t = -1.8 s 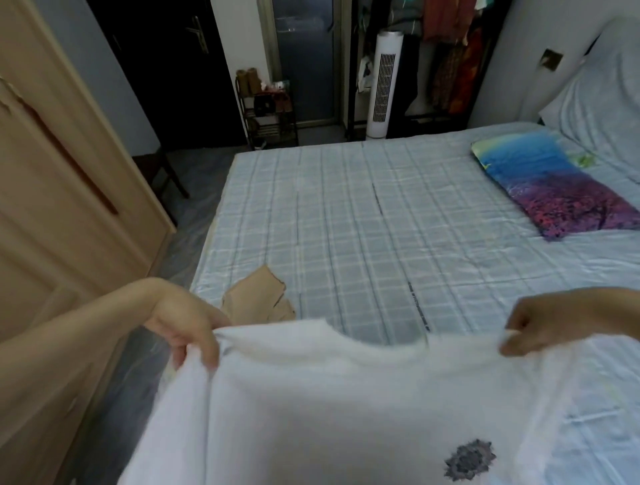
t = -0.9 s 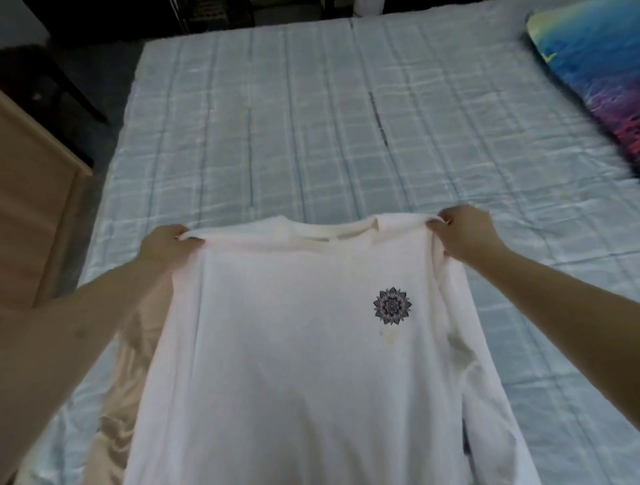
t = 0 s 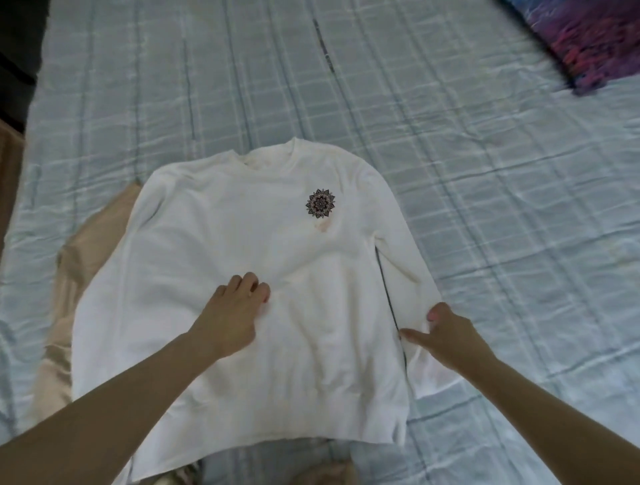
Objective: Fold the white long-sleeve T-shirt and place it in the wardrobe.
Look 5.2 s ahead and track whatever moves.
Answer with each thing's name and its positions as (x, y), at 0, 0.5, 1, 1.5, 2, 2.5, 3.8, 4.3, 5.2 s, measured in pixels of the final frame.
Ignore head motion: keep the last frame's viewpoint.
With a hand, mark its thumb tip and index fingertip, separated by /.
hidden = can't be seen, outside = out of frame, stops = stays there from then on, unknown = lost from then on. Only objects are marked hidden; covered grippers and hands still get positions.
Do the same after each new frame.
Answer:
white long-sleeve T-shirt with mandala print: (265, 295) (253, 299) (259, 296) (261, 301) (253, 299) (262, 305) (273, 334) (198, 368) (260, 303)
left hand: (237, 327)/(259, 305) (356, 383)/(378, 341) (368, 369)/(384, 339) (367, 386)/(384, 338) (360, 385)/(379, 338) outside/(164, 445) unknown
right hand: (400, 332)/(430, 320) (423, 369)/(462, 337) (488, 348)/(494, 333) (592, 284)/(625, 290) (442, 347)/(444, 310) (396, 452)/(370, 413) (236, 447)/(208, 416) (31, 403)/(28, 372) (260, 216)/(253, 209)

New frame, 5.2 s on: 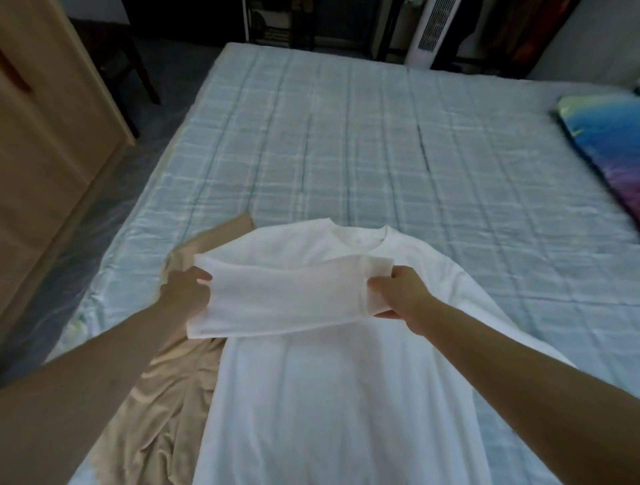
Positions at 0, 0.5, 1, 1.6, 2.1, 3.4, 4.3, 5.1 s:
white long-sleeve T-shirt with mandala print: (345, 365) (346, 343) (348, 340) (359, 344) (386, 345) (413, 376) (352, 363) (344, 344)
left hand: (196, 291)/(211, 282) (241, 266)/(230, 246) (278, 232)/(268, 215) (360, 300)/(348, 275) (497, 370)/(501, 352) (507, 357)/(503, 346) (332, 233)/(322, 230) (272, 262)/(270, 265)
right hand: (374, 285)/(367, 276) (421, 271)/(420, 273) (439, 276)/(458, 272) (451, 324)/(448, 292) (602, 422)/(585, 389) (593, 376)/(606, 382) (420, 344)/(439, 302) (439, 282)/(436, 284)

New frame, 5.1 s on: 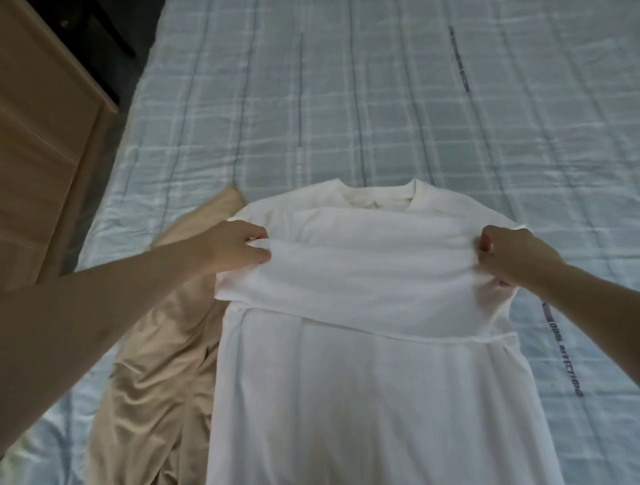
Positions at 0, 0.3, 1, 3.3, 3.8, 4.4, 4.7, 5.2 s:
white long-sleeve T-shirt with mandala print: (370, 345) (371, 345) (369, 336) outside outside outside outside outside
left hand: (267, 250)/(265, 255) (259, 216)/(257, 223) (262, 251)/(255, 198) outside (348, 483)/(355, 427) (278, 427)/(295, 361) (277, 429)/(282, 394) (283, 378)/(290, 361)
right hand: (493, 251)/(489, 253) (519, 230)/(520, 228) (464, 243)/(470, 204) outside outside/(416, 464) (519, 442)/(491, 372) (520, 438)/(498, 400) (579, 424)/(583, 418)

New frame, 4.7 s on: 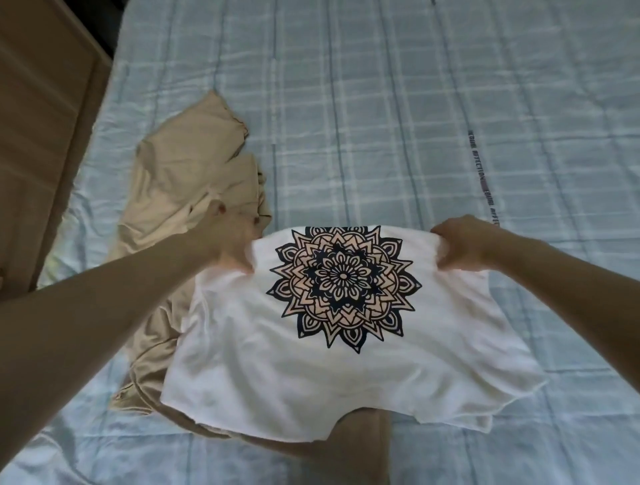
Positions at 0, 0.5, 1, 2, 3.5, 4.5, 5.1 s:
white long-sleeve T-shirt with mandala print: (345, 325) (358, 294) (353, 339) (351, 336) (248, 351) (258, 335) (263, 354)
left hand: (249, 265)/(255, 245) (250, 215)/(255, 202) (192, 330)/(227, 327) (345, 338)/(349, 305) (209, 338)/(193, 292) (224, 305)/(253, 289) unknown
right hand: (444, 266)/(432, 246) (484, 242)/(488, 236) (547, 362)/(491, 316) (402, 335)/(398, 297) (222, 285)/(226, 301) (300, 308)/(276, 276) (300, 339)/(303, 295)

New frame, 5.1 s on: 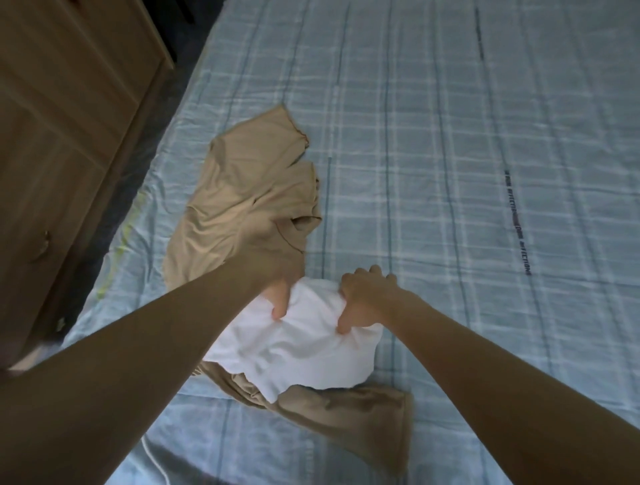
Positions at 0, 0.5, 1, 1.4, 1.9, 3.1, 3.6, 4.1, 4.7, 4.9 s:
white long-sleeve T-shirt with mandala print: (305, 338) (294, 330) hidden hidden hidden hidden hidden hidden hidden hidden
right hand: (341, 329)/(345, 292) (346, 323)/(344, 276) (356, 109)/outside unknown

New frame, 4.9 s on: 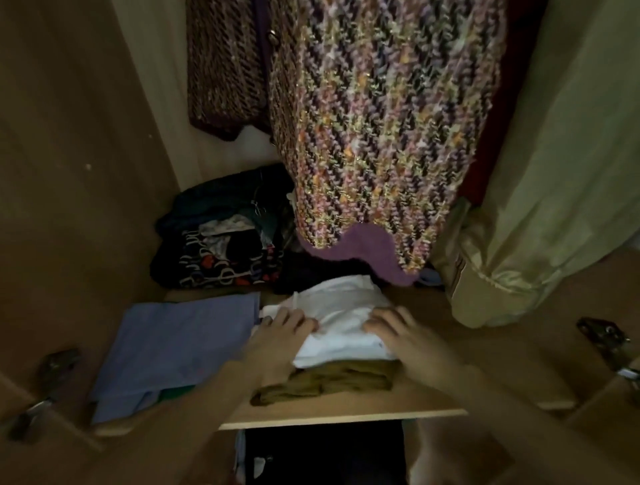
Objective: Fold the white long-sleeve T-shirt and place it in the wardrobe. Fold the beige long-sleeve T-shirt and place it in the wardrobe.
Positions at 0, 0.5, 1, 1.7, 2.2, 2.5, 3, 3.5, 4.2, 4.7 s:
white long-sleeve T-shirt with mandala print: (335, 320) (333, 323) (331, 326) (319, 330) (319, 330) (319, 330) hidden hidden hidden hidden
left hand: (292, 364)/(311, 329) (327, 329)/(337, 311) (328, 331)/(335, 310) (396, 444)/(399, 372) outside unknown
right hand: (402, 347)/(371, 331) (362, 339)/(353, 321) (364, 349)/(353, 321) outside/(509, 415) outside unknown

